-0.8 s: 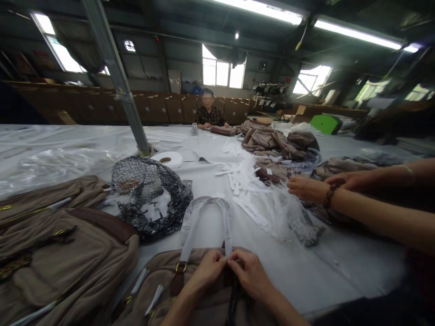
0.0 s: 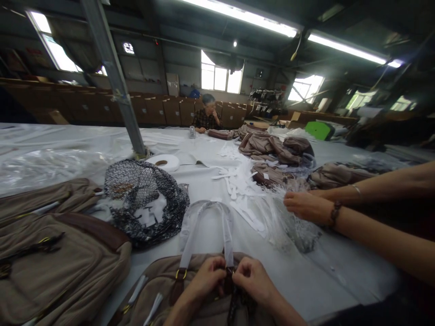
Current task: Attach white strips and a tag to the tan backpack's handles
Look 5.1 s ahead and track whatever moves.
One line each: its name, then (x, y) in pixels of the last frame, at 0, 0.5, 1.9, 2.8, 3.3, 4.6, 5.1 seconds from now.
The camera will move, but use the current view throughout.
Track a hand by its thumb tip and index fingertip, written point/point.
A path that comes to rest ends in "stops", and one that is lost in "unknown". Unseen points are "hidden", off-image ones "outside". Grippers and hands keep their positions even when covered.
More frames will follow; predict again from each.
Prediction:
tan backpack with white-wrapped handles: (197, 302) (197, 301) (198, 302) (198, 300) (196, 301) (190, 300) outside
left hand: (226, 277)/(229, 273) (230, 272)/(227, 273) (222, 255)/(221, 264) (224, 254)/(222, 264) (222, 251)/(222, 263) (218, 244)/(222, 253) (185, 230)/(182, 240)
right hand: (237, 274)/(237, 280) (235, 268)/(234, 275) (248, 242)/(247, 248) (230, 250)/(230, 255) (224, 254)/(222, 261) (224, 250)/(220, 250) unknown

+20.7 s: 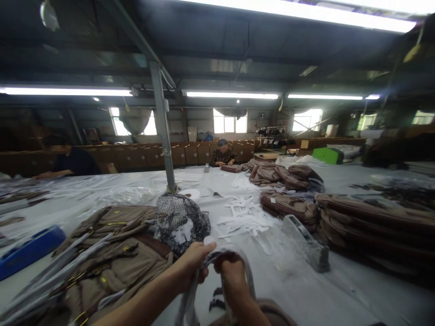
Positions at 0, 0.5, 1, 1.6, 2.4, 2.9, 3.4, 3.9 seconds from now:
tan backpack with white-wrapped handles: (248, 316) (239, 318) (236, 299) (236, 300) (242, 302) (248, 308) outside outside
white strip: (209, 242) (223, 257) (221, 224) (226, 222) (232, 220) (227, 213) (222, 210) hidden
left hand: (219, 239)/(214, 254) (217, 235)/(212, 247) (222, 210)/(220, 215) (222, 221)/(223, 228) (234, 217)/(227, 220) (225, 202)/(225, 206) (219, 193)/(219, 195) (197, 214)/(194, 214)
right hand: (218, 256)/(217, 264) (229, 271)/(225, 258) (227, 219)/(225, 227) (221, 220)/(225, 232) (232, 222)/(231, 219) (233, 225)/(231, 230) (225, 229)/(220, 220) (238, 262)/(243, 241)

